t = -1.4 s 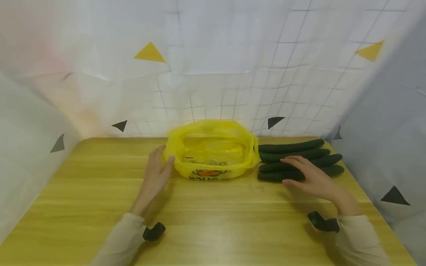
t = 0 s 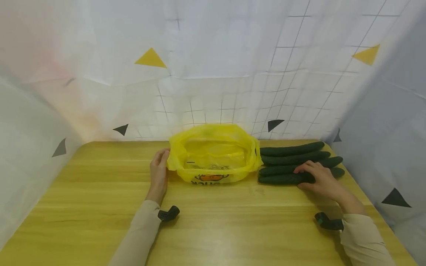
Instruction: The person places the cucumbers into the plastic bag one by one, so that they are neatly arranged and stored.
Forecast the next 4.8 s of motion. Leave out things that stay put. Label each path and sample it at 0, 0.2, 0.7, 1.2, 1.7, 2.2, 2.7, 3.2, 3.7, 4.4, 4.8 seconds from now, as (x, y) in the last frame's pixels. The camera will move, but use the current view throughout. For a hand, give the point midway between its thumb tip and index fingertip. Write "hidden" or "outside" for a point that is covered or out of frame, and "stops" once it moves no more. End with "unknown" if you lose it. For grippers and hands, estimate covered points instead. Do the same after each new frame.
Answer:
dark green cucumber: (302, 177) (302, 178) (301, 178) (299, 173) (298, 159) (314, 137) (327, 121) (314, 116) (287, 118) (260, 127) (249, 131)
right hand: (301, 181) (301, 181) (301, 181) (299, 175) (305, 164) (315, 146) (319, 132) (306, 125) (282, 127) (260, 136) (253, 138)

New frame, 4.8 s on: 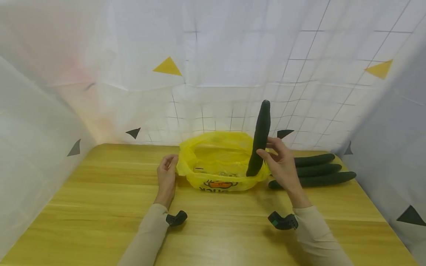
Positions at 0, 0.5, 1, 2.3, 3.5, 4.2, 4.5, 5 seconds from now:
dark green cucumber: (260, 139) (245, 145) (228, 151) (222, 156) (221, 169) (224, 175) (225, 177) (225, 179)
right hand: (263, 146) (251, 151) (233, 154) (227, 157) (222, 169) (221, 174) (220, 175) (219, 178)

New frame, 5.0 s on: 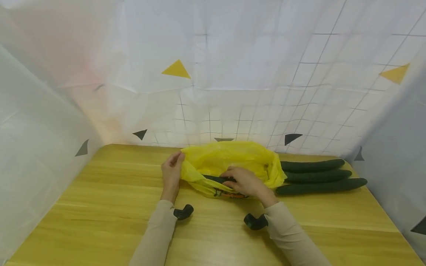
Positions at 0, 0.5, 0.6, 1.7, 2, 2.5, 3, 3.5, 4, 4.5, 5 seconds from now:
right hand: (226, 181) (226, 183) (226, 183) (237, 174) (246, 168) (259, 164) (272, 162) (284, 162) (292, 165) (302, 173) (316, 184)

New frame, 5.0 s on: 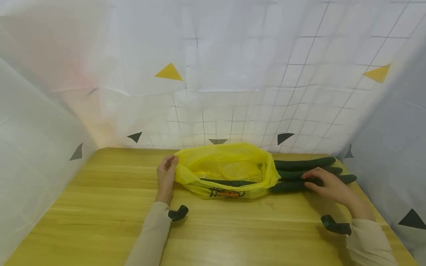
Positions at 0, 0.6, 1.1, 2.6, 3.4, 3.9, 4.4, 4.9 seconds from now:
dark green cucumber: (313, 184) (313, 184) (313, 184) (313, 172) (325, 160) (347, 144) (349, 142) (352, 140)
right hand: (308, 182) (307, 186) (306, 188) (316, 175) (328, 160) (344, 149) unknown

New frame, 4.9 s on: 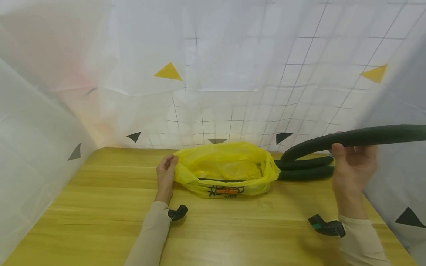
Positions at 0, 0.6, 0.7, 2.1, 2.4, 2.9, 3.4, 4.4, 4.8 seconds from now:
dark green cucumber: (350, 138) (323, 140) (319, 141) (291, 149) (285, 151) (274, 152) (260, 156) (246, 161) (241, 162)
right hand: (346, 138) (317, 142) (311, 143) (289, 151) (286, 153) (275, 157) (263, 160) (247, 163) (241, 163)

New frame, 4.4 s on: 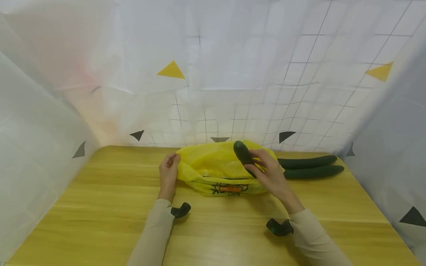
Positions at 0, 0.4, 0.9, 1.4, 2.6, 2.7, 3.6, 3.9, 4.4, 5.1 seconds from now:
dark green cucumber: (249, 160) (244, 161) (237, 161) (230, 164) (226, 171) (226, 171) (227, 173) (228, 174) (230, 175) (231, 176)
right hand: (250, 162) (244, 162) (237, 162) (231, 164) (224, 170) (224, 171) (225, 171) stops

